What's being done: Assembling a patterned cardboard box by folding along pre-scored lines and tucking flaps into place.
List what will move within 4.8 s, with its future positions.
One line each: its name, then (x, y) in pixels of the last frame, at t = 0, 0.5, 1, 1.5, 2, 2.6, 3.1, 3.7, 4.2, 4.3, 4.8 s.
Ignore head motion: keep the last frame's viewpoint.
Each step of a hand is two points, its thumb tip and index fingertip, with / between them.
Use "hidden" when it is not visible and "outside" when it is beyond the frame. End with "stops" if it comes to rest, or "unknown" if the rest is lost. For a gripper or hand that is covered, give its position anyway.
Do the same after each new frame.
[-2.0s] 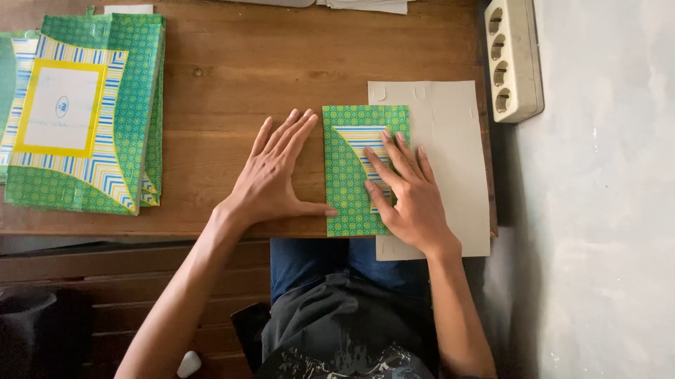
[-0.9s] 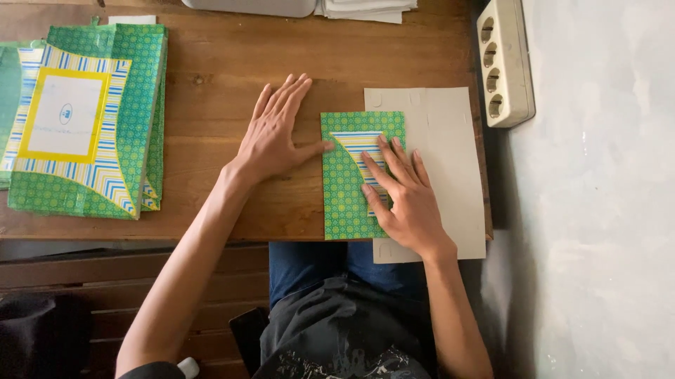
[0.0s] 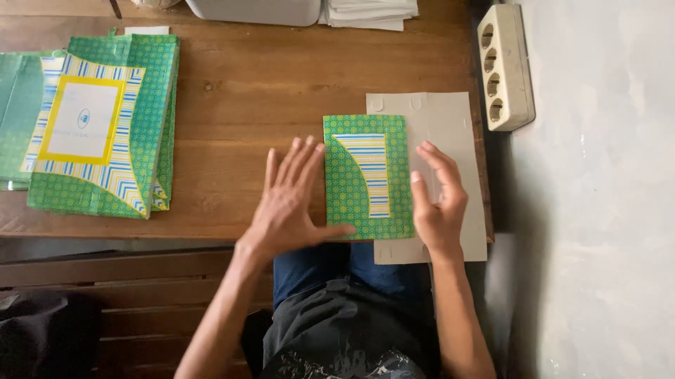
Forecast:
green patterned cardboard box blank: (405, 177) (399, 176) (310, 162) (59, 136) (335, 162) (335, 166) (303, 166) (294, 165) stops
left hand: (353, 239)/(323, 146) (369, 240)/(363, 187) (192, 172)/(216, 178) (37, 263)/outside (417, 242)/(413, 216) (365, 194)/(367, 161) (345, 193)/(355, 168) (254, 143)/(264, 110) (360, 193)/(360, 149) stops
right hand: (416, 174)/(417, 146) (452, 170)/(446, 147) (388, 184)/(380, 159) (382, 189)/(369, 174) (415, 176)/(403, 159) (406, 180)/(403, 152) (366, 194)/(362, 160) (347, 202)/(344, 172) (399, 180)/(389, 156) (396, 181)/(387, 161) (372, 191)/(384, 163)

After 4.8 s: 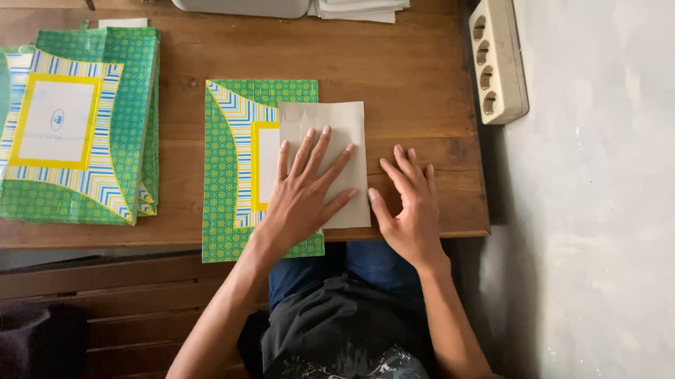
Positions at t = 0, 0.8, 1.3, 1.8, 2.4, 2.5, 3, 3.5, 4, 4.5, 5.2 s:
left hand: (355, 191)/(352, 149) (359, 194)/(351, 148) (358, 195)/(350, 149) (358, 195)/(350, 149) (359, 194)/(351, 149) (358, 195)/(350, 150) (359, 196)/(350, 150) (358, 196)/(350, 150) (358, 195)/(351, 150) (330, 173)/(283, 121) (318, 165)/(284, 109)
right hand: (370, 191)/(381, 162) (360, 180)/(379, 143) (352, 134)/(393, 88) (355, 136)/(397, 96) (364, 208)/(401, 164) (363, 204)/(402, 159) (358, 147)/(398, 112) (359, 135)/(398, 98) (363, 197)/(401, 153) (358, 175)/(391, 130) (411, 114)/(405, 93)

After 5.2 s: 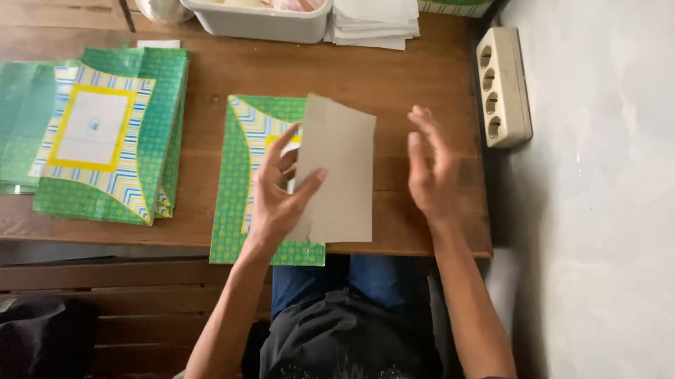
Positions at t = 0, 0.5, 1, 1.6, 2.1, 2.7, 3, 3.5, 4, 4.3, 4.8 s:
green patterned cardboard box blank: (301, 177) (315, 112) (322, 160) (326, 157) (334, 156) (334, 154) (334, 157) (326, 162) stops
left hand: (323, 178)/(294, 125) (241, 167)/(206, 81) (220, 162)/(203, 133) (237, 165)/(215, 126) (236, 165)/(222, 125) (256, 163)/(220, 113) (386, 259)/(379, 185) (364, 260)/(368, 198) (360, 257)/(366, 197) stops
right hand: (412, 134)/(408, 115) (432, 165)/(408, 137) (434, 206)/(445, 201) (309, 199)/(306, 171) (315, 201)/(314, 170) (441, 210)/(438, 191) (428, 238)/(435, 211) (419, 257)/(423, 242) (434, 199)/(444, 198) (430, 186)/(441, 185) (427, 209)/(430, 207)

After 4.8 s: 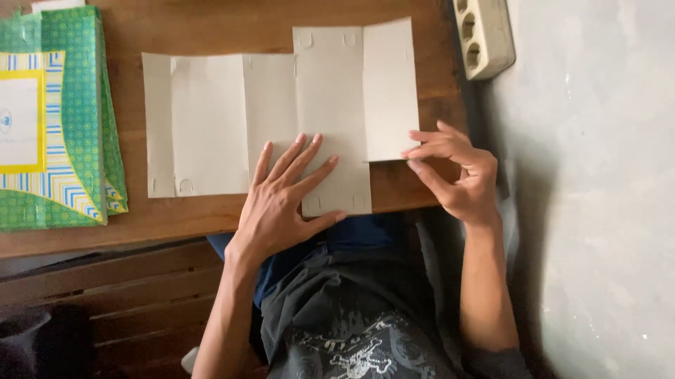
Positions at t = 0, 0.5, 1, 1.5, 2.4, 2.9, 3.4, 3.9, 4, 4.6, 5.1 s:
green patterned cardboard box blank: (287, 124) (284, 125) (280, 125) (280, 126) (274, 133) (277, 132) (277, 130) (278, 129) (277, 127) (279, 125) (284, 128)
left hand: (344, 219)/(340, 157) (345, 221)/(320, 137) (344, 222)/(317, 136) (343, 217)/(314, 135) (346, 169)/(353, 156) (346, 169)/(351, 157) (348, 170)/(356, 158) (348, 169)/(362, 160) (345, 166)/(359, 158) (345, 168)/(367, 161) (350, 176)/(368, 167)
right hand: (406, 162)/(410, 159) (359, 162)/(359, 161) (348, 163)/(344, 163) (348, 163)/(342, 163) (369, 233)/(373, 217) (363, 216)/(366, 212) (366, 199)/(359, 193) (379, 181)/(360, 185) (375, 180)/(360, 190) (377, 175)/(363, 189) (380, 174)/(368, 190)

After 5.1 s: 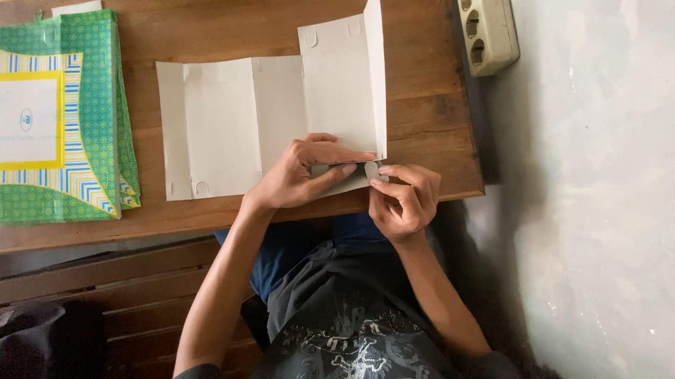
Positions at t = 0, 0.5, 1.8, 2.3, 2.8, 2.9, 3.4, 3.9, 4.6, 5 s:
right hand: (383, 168)/(370, 184) (389, 172)/(375, 186) (391, 176)/(375, 186) (389, 176)/(374, 187) (388, 174)/(377, 187) (388, 174)/(377, 187) (385, 172)/(376, 187) (374, 174)/(369, 187) (376, 175)/(373, 186) (389, 167)/(382, 171)

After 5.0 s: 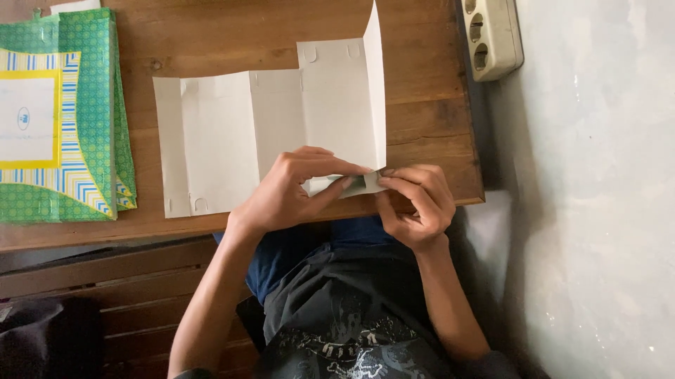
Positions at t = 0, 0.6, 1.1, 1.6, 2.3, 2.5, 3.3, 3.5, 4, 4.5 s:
left hand: (350, 183)/(367, 174) (358, 193)/(373, 177) (365, 206)/(372, 180) (363, 206)/(368, 189) (363, 202)/(367, 193) (361, 202)/(365, 194) (372, 207)/(367, 199) (365, 197)/(362, 194) (349, 203)/(350, 178) (342, 247)/(291, 239)
right hand: (386, 175)/(379, 179) (383, 175)/(380, 181) (377, 178)/(379, 165) (377, 187)/(383, 185) (375, 185)/(384, 189) (377, 186)/(385, 191) (376, 188)/(387, 207) (375, 187)/(372, 192) (376, 186)/(376, 138) (399, 85)/(392, 55)

